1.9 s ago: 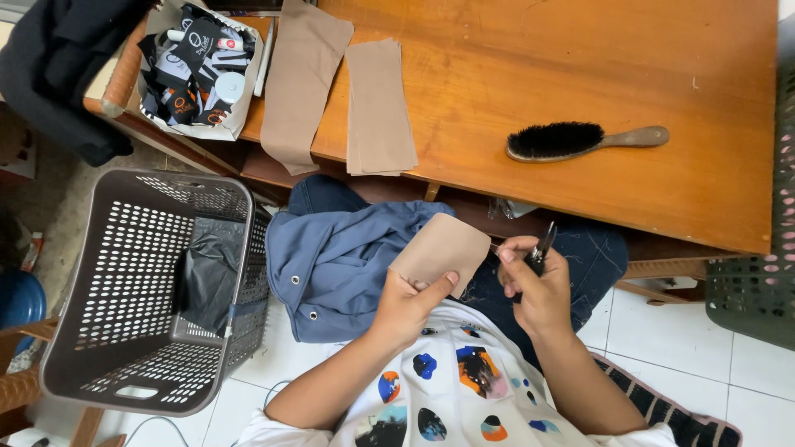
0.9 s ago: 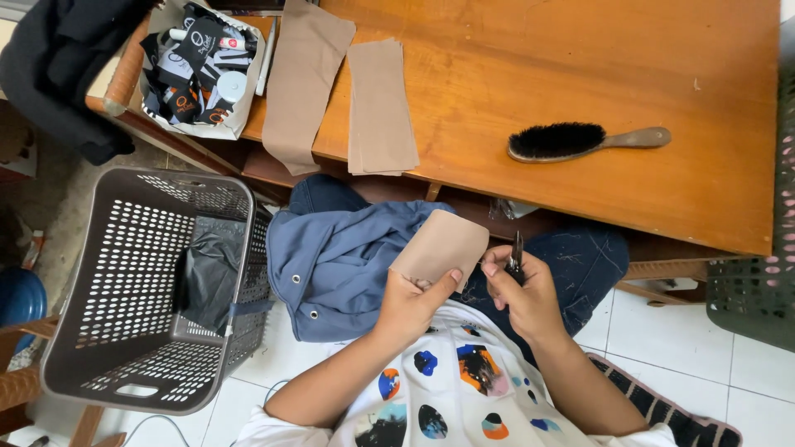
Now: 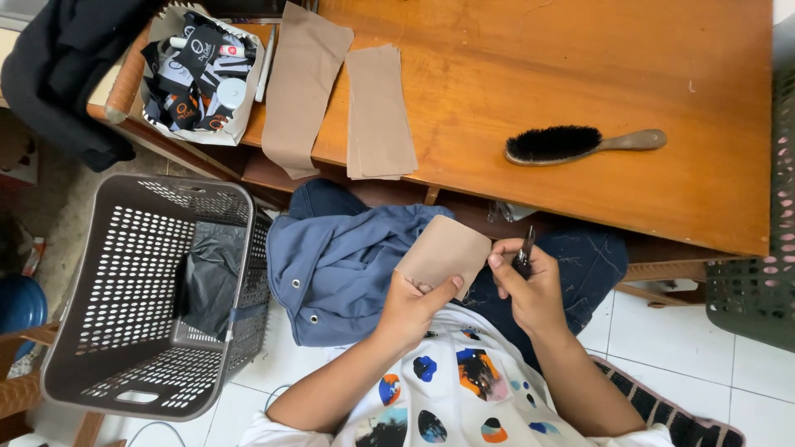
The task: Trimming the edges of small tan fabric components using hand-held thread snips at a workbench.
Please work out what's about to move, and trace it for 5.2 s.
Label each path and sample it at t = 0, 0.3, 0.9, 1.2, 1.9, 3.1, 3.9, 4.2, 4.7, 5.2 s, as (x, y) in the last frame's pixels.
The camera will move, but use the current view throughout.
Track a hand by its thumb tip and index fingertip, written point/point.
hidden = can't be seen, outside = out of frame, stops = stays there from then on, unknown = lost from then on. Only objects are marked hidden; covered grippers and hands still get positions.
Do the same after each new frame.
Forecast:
tan fabric strip: (443, 256) (446, 257) (436, 247) (428, 245) (425, 250) (436, 254) (438, 254) (440, 254) (439, 235) (484, 224)
black thread snips: (525, 252) (556, 244) (492, 271) (510, 262) (495, 282) (508, 274) (549, 252) (542, 251) (647, 235) (553, 246)
left hand: (463, 275)/(457, 248) (467, 278)/(458, 244) (459, 266)/(449, 238) (451, 266)/(439, 235) (443, 250)/(430, 229) (472, 269)/(455, 238) (474, 267)/(451, 231) (455, 247)/(445, 232) (444, 219)/(441, 208) (513, 238)/(506, 212)
right hand: (490, 258)/(491, 252) (519, 241)/(519, 237) (460, 282)/(463, 275) (473, 275)/(476, 271) (471, 290)/(470, 303) (473, 290)/(476, 281) (521, 263)/(519, 264) (526, 275)/(527, 279) (641, 252)/(639, 251) (516, 249)/(521, 235)

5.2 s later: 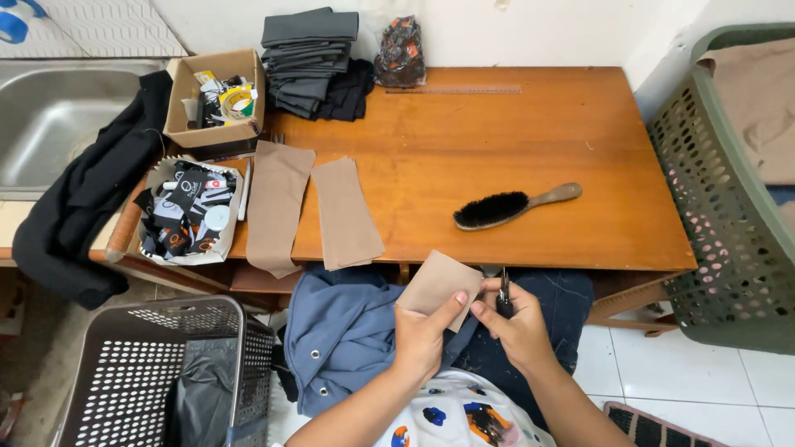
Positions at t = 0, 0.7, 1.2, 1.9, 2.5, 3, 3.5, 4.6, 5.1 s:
tan fabric strip: (440, 288) (419, 297) (453, 305) (425, 202) (414, 183) (415, 187) (417, 185) (426, 160) (439, 127)
black thread snips: (504, 296) (495, 289) (474, 264) (475, 142) (512, 123) (471, 136) (500, 109) (495, 120) (477, 120)
wooden brush with black bristles: (515, 206) (515, 206) (515, 206) (515, 206) (515, 206) (515, 206) (515, 206) (550, 175) (544, 174)
left hand: (464, 295)/(456, 274) (435, 348)/(399, 264) (390, 312)/(402, 288) (445, 148)/(446, 143) (425, 126)/(426, 123) (439, 140)/(441, 144) (443, 155)/(444, 150) (432, 118)/(439, 109) (435, 145)/(449, 108)
right hand: (475, 304)/(477, 291) (469, 292)/(469, 297) (447, 270)/(451, 282) (451, 149)/(451, 146) (493, 123)/(488, 130) (442, 145)/(468, 145) (478, 105)/(494, 121) (469, 124)/(489, 135) (445, 125)/(469, 131)

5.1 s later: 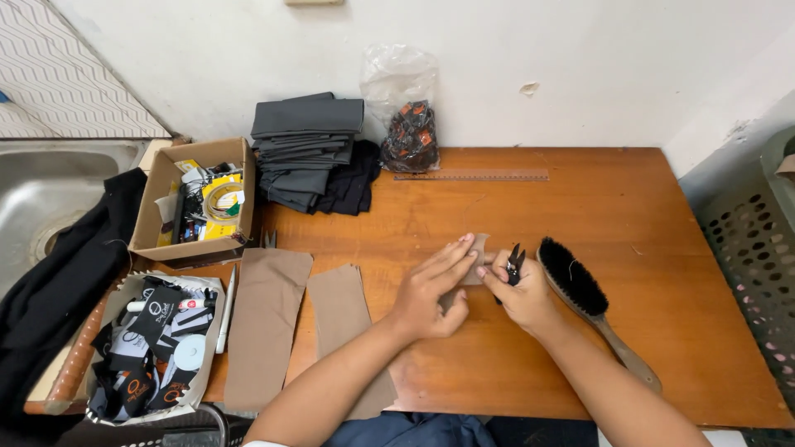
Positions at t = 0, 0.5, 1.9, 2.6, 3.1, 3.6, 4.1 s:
tan fabric strip: (465, 273) (443, 287) (421, 293) (421, 292) (422, 291) (422, 293) (426, 296)
black thread snips: (514, 266) (517, 260) (476, 287) (477, 288) (477, 290) (476, 290) (493, 268)
left hand: (461, 296)/(479, 255) (451, 270)/(445, 275) (447, 271)/(443, 258) (444, 272)/(441, 259) (444, 271)/(441, 257) (447, 273)/(443, 261) (454, 273)/(451, 269)
right hand: (472, 267)/(504, 280) (477, 281)/(508, 282) (473, 268)/(462, 286) (470, 266)/(470, 295) (467, 266)/(470, 296) (468, 266)/(471, 298) (462, 282)/(469, 266)

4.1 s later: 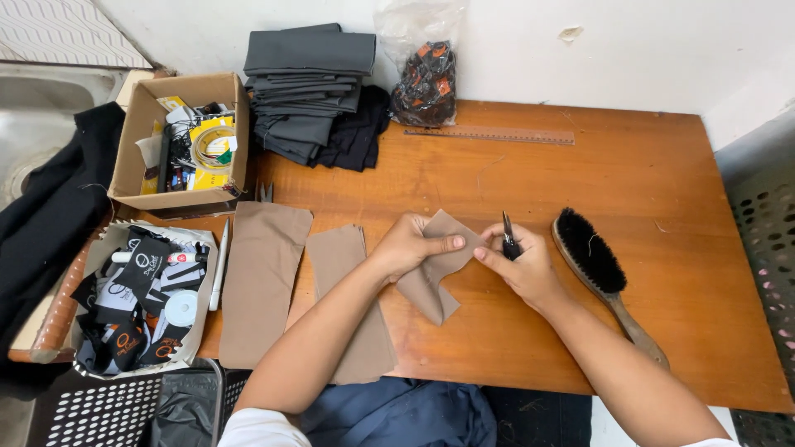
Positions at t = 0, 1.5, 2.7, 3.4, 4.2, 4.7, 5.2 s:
black thread snips: (509, 240) (510, 250) (488, 258) stops
left hand: (468, 244)/(465, 238) (482, 256)/(481, 241) (469, 252)/(469, 231) stops
right hand: (474, 252)/(483, 235) (508, 224)/(492, 256) (483, 236)/(494, 274) stops

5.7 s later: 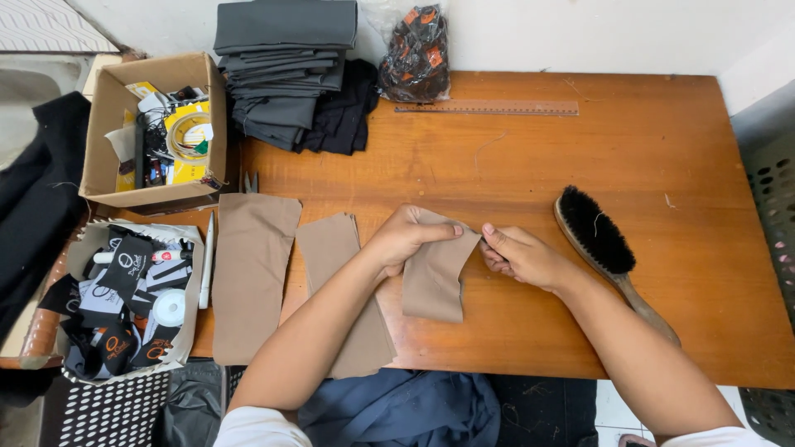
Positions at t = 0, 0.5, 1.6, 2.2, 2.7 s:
left hand: (464, 232)/(465, 227) (468, 244)/(465, 236) (469, 246)/(468, 238) (478, 252)/(478, 241) (475, 250)/(477, 236)

